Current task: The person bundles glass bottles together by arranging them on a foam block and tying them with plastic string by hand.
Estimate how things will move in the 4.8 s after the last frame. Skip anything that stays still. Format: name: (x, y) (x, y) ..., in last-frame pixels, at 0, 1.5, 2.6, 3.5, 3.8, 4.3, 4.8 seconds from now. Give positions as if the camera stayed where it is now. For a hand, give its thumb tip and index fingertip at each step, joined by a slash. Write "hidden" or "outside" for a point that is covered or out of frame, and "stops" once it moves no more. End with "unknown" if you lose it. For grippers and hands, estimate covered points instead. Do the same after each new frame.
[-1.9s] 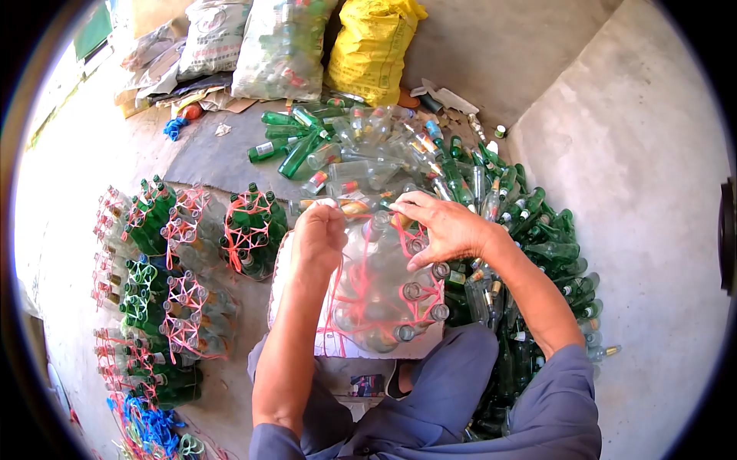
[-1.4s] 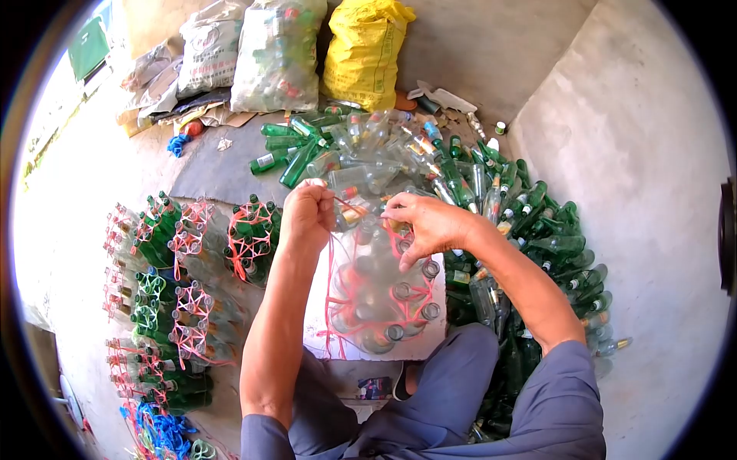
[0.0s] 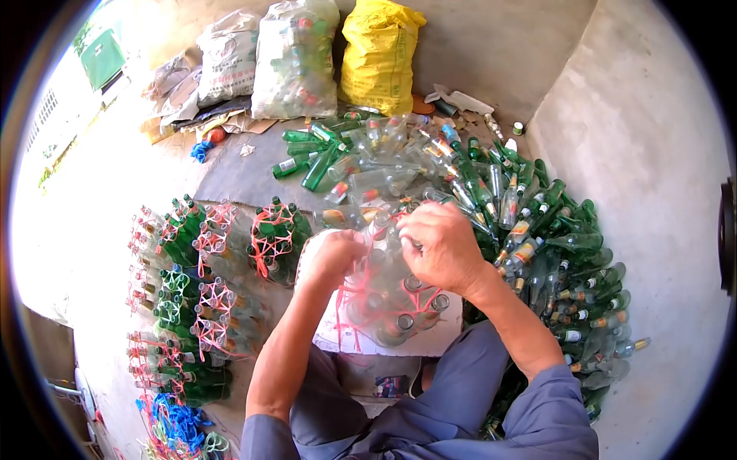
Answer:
red plastic string: (363, 255) (323, 251) (383, 245) (376, 254) (371, 260) (359, 269) (354, 251)
left hand: (365, 247)/(362, 248) (280, 240)/(270, 244) (368, 250)/(365, 251) (356, 253)/(352, 250) (352, 259)/(342, 259) (347, 263)/(336, 260) (335, 250)/(324, 246)
right hand: (406, 242)/(404, 231) (373, 235)/(381, 242) (434, 241)/(433, 235) (435, 269)/(428, 248) (435, 258)/(429, 243) (381, 238)/(411, 195) (373, 234)/(392, 196)

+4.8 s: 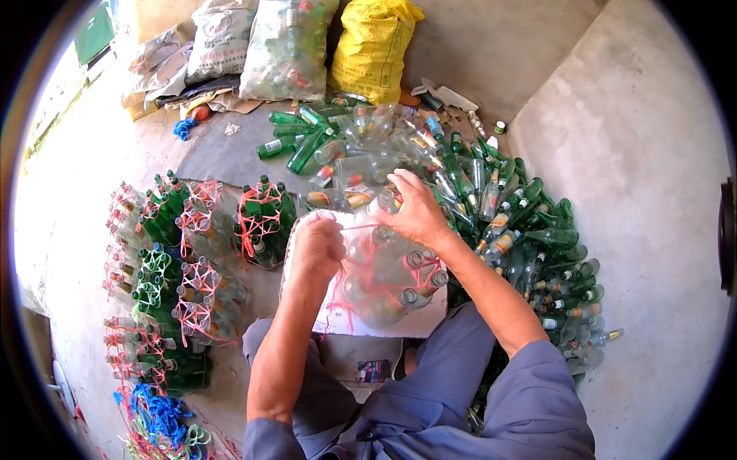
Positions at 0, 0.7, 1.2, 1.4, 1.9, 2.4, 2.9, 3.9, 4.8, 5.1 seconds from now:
bundle of clear glass bottles: (389, 263) (399, 263) (398, 259) (398, 259) (394, 259) (398, 257) (397, 257) (404, 256) (399, 255) (398, 255)
red plastic string: (357, 228) (370, 241) (380, 251) (374, 258) (358, 261) (357, 259) (359, 264) (359, 267) (361, 257) (367, 255)
left hand: (337, 225)/(327, 221) (406, 235)/(407, 225) (377, 282)/(379, 279) (369, 277)/(361, 274) (346, 263)/(337, 260) (352, 261)/(347, 260) (349, 265)/(346, 261) (369, 256)/(362, 262) stops
right hand: (375, 212)/(394, 177) (377, 213)/(385, 184) (377, 212)/(386, 187) (376, 213)/(386, 189) (377, 213)/(387, 192) (374, 238)/(388, 189) (376, 249)/(396, 189) (395, 255)/(405, 247) (393, 254)/(393, 246) (404, 256)/(403, 248)

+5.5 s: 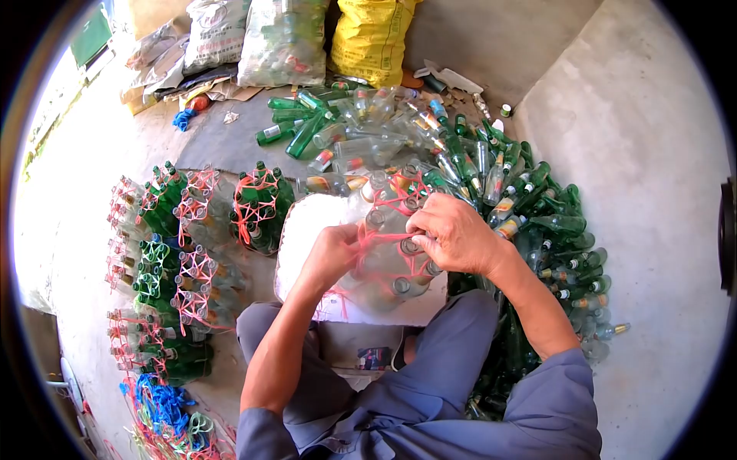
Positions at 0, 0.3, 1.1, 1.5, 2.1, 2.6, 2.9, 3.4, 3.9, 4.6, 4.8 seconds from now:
bundle of clear glass bottles: (394, 242) (394, 243) (388, 246) (378, 246) (380, 247) (378, 246) (381, 247) (388, 247) (393, 250) (396, 257) (400, 261)
red plastic string: (378, 237) (377, 242) (359, 246) (351, 247) (348, 250) (335, 254) (339, 235) (358, 272) (360, 254) (355, 255) (369, 246)
left hand: (375, 242)/(373, 245) (374, 242)/(372, 247) (332, 238)/(333, 249) (327, 241)/(327, 252) (315, 221)/(317, 229) (315, 206)/(311, 219) (314, 203)/(314, 226) (371, 216)/(369, 239) (385, 293)/(378, 301) (365, 286)/(369, 296) (367, 281)/(370, 294)
right hand: (420, 239)/(419, 230) (426, 254)/(426, 245) (420, 285)/(412, 268) (409, 254)/(415, 226) (362, 231)/(390, 191) (365, 234)/(388, 198) (365, 233)/(389, 197) (368, 230)/(389, 196) (369, 232)/(390, 195) (379, 229)/(397, 202) (401, 237)/(408, 231)

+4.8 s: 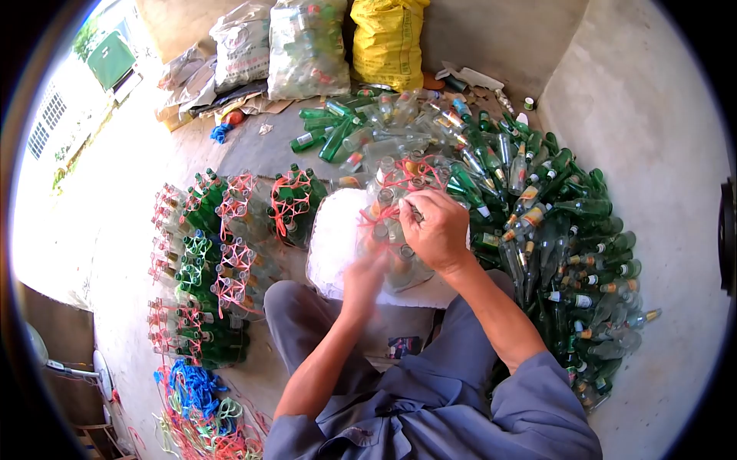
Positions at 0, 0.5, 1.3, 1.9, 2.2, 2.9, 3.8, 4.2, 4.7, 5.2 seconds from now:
red plastic string: (380, 219) (383, 227) (384, 240) (384, 241) (379, 240) (371, 252) (383, 226) (374, 248) (376, 249) (396, 264)
left hand: (383, 254)/(386, 267) (390, 250)/(388, 273) (392, 236)/(389, 265) (397, 241)/(392, 270) (385, 265)/(389, 286) (362, 295)/(361, 294) (385, 249)/(391, 243) (374, 248)/(378, 252) (378, 257)/(379, 279) (403, 275)/(393, 290)
right hand: (404, 205)/(409, 200) (403, 235)/(394, 233) (412, 238)/(397, 242) (403, 235)/(406, 242) (397, 231)/(401, 235) (396, 219)/(403, 220) (403, 294)/(405, 291) (425, 294)/(423, 290) (412, 279)/(433, 258) (421, 271)/(434, 255)

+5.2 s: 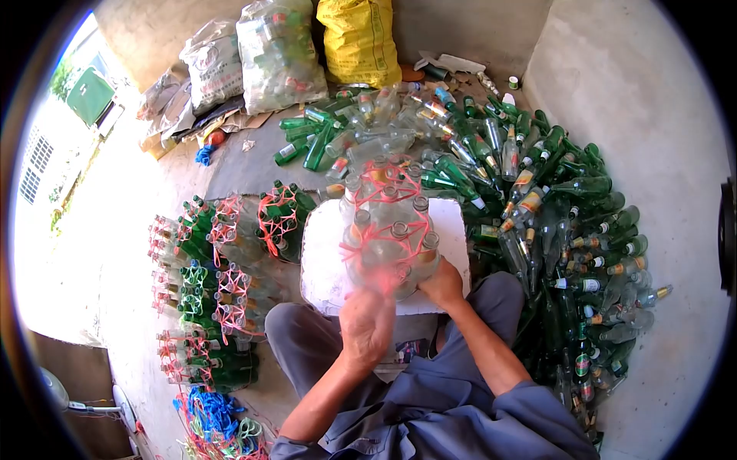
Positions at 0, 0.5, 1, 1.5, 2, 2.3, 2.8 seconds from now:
red plastic string: (386, 279) (432, 264) (432, 281) (426, 313) (410, 255) (416, 258) (416, 257)
left hand: (389, 297)/(380, 314) (440, 287)/(432, 297) (435, 319)/(434, 313) (434, 362)/(435, 359) (404, 291)/(414, 272) (413, 265)/(419, 244) (412, 256)/(418, 250)
right hand: (416, 278)/(428, 259) (416, 231)/(425, 233) (425, 268)/(418, 277) (417, 264)/(409, 268) (418, 270)/(412, 281) (419, 266)/(416, 273) (418, 257)/(417, 264)

